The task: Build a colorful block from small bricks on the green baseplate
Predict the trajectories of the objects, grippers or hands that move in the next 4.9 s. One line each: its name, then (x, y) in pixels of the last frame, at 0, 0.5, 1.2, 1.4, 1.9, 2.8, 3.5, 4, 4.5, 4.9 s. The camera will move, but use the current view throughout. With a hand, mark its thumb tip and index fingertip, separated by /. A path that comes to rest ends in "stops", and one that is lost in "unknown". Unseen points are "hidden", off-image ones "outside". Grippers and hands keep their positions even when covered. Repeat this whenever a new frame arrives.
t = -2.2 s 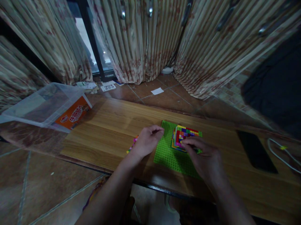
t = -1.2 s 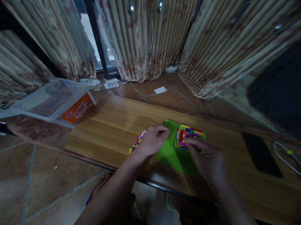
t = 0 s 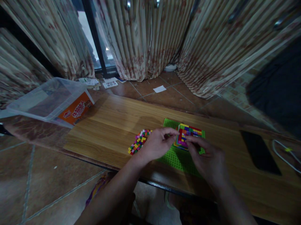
left hand: (175, 137)/(181, 137) (177, 144)/(187, 143) (176, 143)/(185, 145) (175, 144)/(185, 144) (164, 127)/(172, 123) (145, 118)/(151, 114) (159, 126)/(166, 124) (174, 136)/(180, 136) (174, 137)/(180, 137) (174, 138)/(181, 138)
right hand: (188, 143)/(184, 139) (190, 143)/(186, 139) (190, 143)/(186, 138) (190, 142)/(186, 139) (188, 145)/(185, 142) (148, 149)/(146, 148) (175, 147)/(172, 147) (190, 143)/(185, 143) stops

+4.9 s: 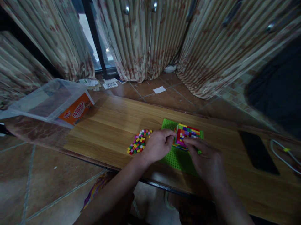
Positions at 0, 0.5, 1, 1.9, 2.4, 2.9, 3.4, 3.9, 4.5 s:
left hand: (172, 138)/(179, 138) (173, 139)/(179, 139) (174, 138)/(180, 139) (176, 145)/(184, 143) (166, 130)/(174, 125) (144, 115)/(147, 110) (140, 115)/(144, 111) (143, 116)/(147, 113) (147, 117)/(149, 114)
right hand: (187, 144)/(182, 142) (188, 144)/(183, 139) (188, 143)/(184, 138) (190, 142)/(185, 137) (194, 144)/(191, 140) (150, 158)/(145, 158) (139, 155)/(138, 153) (149, 153)/(145, 154) (152, 148)/(146, 145)

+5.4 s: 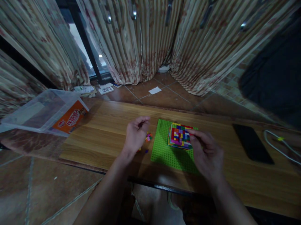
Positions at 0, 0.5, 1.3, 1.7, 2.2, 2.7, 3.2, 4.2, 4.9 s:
left hand: (149, 123)/(151, 120) (156, 127)/(159, 125) (158, 129)/(163, 127) (158, 129)/(163, 127) (157, 129)/(163, 127) (158, 130)/(163, 128) (158, 130)/(163, 128) (136, 128)/(141, 126) (133, 130)/(138, 132)
right hand: (191, 137)/(187, 133) (186, 139)/(184, 137) (185, 139)/(184, 138) (181, 139)/(181, 138) (182, 140)/(180, 139) (182, 141)/(180, 141) (182, 140)/(180, 141) (161, 152)/(155, 150) (141, 143)/(137, 140)

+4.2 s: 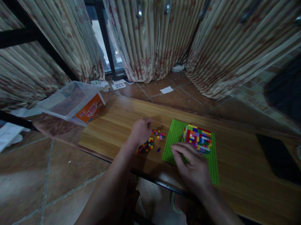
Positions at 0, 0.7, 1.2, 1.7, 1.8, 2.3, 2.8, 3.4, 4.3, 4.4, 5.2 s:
small yellow brick: hidden hidden hidden (152, 136) (155, 135) (164, 136) (173, 140) (199, 135) (206, 152) (206, 152) hidden
small red brick: hidden hidden hidden hidden hidden hidden hidden (176, 133) (189, 138) (190, 139) (206, 137)
left hand: (150, 125)/(155, 124) (147, 127)/(150, 129) (145, 129)/(150, 132) (149, 125)/(151, 131) (155, 126)/(152, 135) (168, 132)/(164, 138) (177, 139)/(174, 136) (181, 130)/(180, 128) (194, 134)/(187, 137) (195, 135)/(188, 137) (188, 133)/(184, 138)
right hand: (175, 152)/(170, 150) (154, 140)/(150, 138) (149, 141)/(148, 138) (152, 139)/(153, 139) (155, 139)/(156, 138) (164, 139)/(163, 137) (170, 142)/(169, 141) (198, 138)/(197, 134) (189, 141)/(185, 138) (188, 141)/(185, 139) (210, 140)/(203, 138)

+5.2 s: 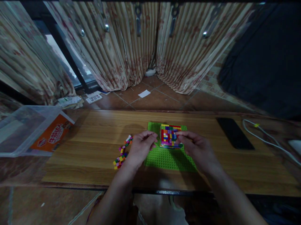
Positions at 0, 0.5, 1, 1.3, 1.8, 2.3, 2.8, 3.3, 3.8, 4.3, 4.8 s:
small yellow brick: hidden hidden hidden hidden hidden hidden (181, 138) (175, 140) (171, 142) hidden hidden
small red brick: (176, 134) (171, 137) (172, 137) (171, 137) (171, 140) hidden hidden hidden hidden hidden hidden
right hand: (178, 136)/(174, 135) (173, 139)/(169, 138) (174, 139)/(170, 138) (173, 139)/(170, 138) (171, 139)/(172, 140) (173, 137)/(175, 140) (181, 138)/(177, 134) (177, 141)/(176, 137) (172, 143)/(169, 144) stops

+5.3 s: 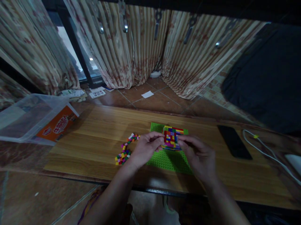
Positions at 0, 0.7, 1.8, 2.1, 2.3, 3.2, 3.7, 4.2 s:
left hand: (166, 138)/(166, 139) (171, 146)/(169, 142) (164, 141)/(165, 144) (164, 142)/(165, 144) (164, 143)/(165, 144) (171, 143)/(165, 139) (153, 134)/(153, 132) (139, 137)/(142, 138)
right hand: (179, 143)/(177, 140) (170, 150)/(167, 150) (176, 146)/(173, 146) (174, 146)/(170, 146) (173, 145)/(171, 145) (174, 146)/(173, 149) (183, 141)/(184, 141) (178, 143)/(178, 144)

